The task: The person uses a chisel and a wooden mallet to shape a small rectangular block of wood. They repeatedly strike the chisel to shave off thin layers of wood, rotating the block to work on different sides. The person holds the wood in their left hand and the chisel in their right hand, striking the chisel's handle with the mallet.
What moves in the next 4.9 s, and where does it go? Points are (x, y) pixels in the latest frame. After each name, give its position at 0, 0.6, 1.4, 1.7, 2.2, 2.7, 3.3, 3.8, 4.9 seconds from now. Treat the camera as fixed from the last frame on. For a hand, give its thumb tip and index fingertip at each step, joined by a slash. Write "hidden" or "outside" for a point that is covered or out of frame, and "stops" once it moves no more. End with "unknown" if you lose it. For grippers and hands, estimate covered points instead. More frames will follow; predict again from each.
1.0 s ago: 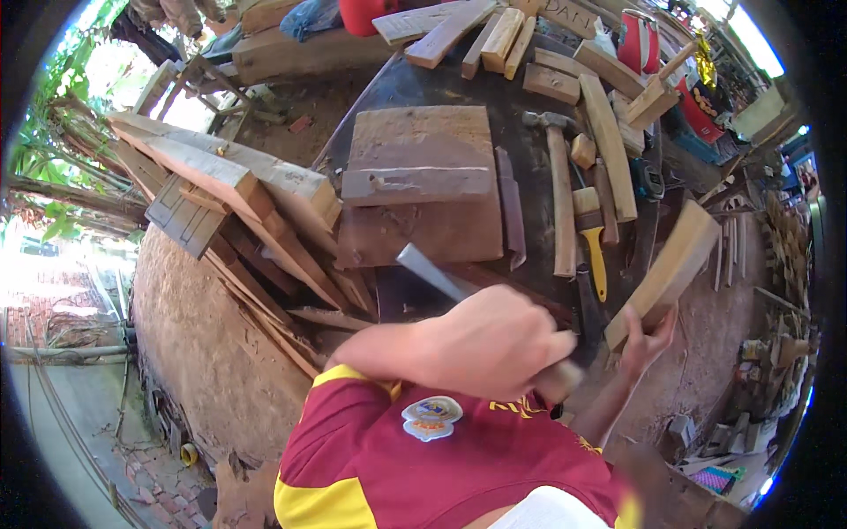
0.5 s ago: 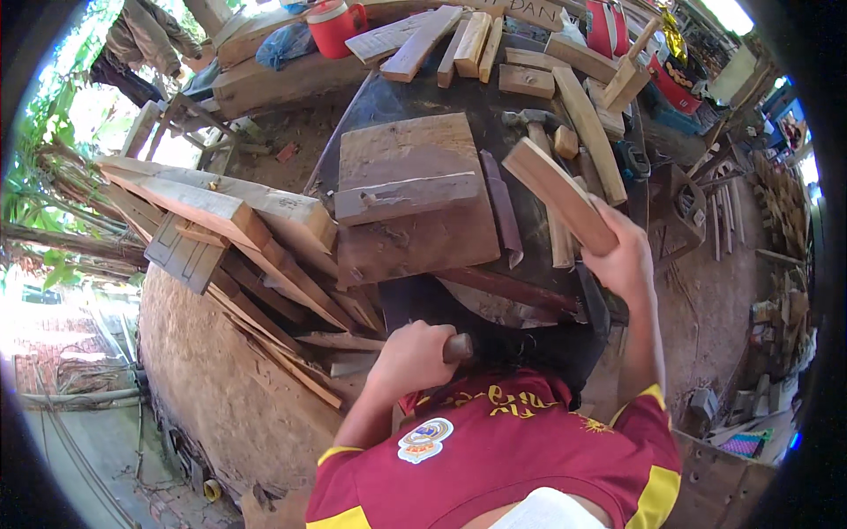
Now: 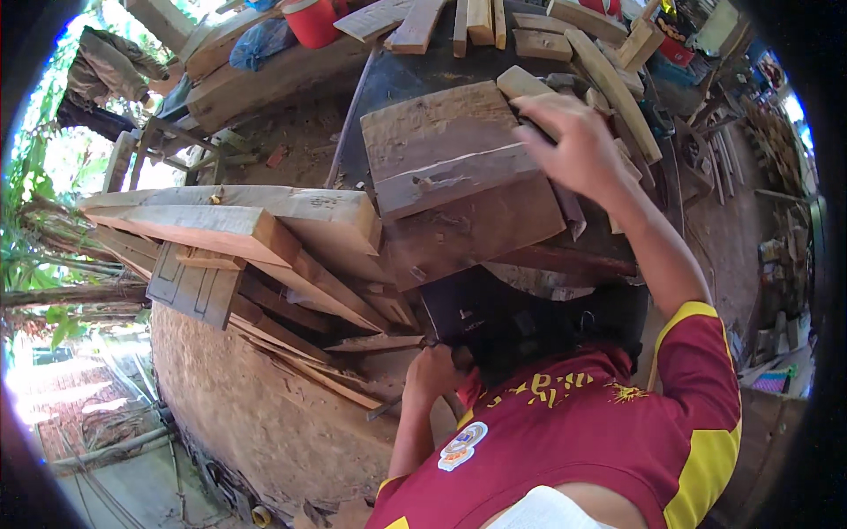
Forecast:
wooden-handled chisel: (408, 390) (428, 361) (526, 406) (586, 343) (652, 154) (637, 167) stops
long pale curved wood block: (562, 122) (577, 135) stops
sandpaper-wrapped sanding block: (457, 180) (457, 180) (457, 180) (457, 180) (470, 171) (458, 108) (407, 78) (395, 77) (395, 77)
short thick yellowish wood piece: (480, 19) (480, 19) (480, 19) (480, 19) (480, 19) (480, 19) (480, 19) (491, 6) outside
left hand: (465, 363)/(446, 360) (444, 367)/(432, 355) (528, 377)/(509, 370) (570, 370)/(557, 316) (476, 197)/(466, 151) (433, 136)/(429, 92) (404, 84)/(399, 65) (530, 32)/(522, 19) outside
right hand: (526, 139)/(522, 105) (427, 177)/(437, 171) (507, 349)/(506, 301) (560, 334)/(559, 314) (656, 196)/(653, 194) (634, 204)/(637, 196) (641, 216)/(644, 203) (643, 230)/(650, 218) (642, 233)/(653, 217)

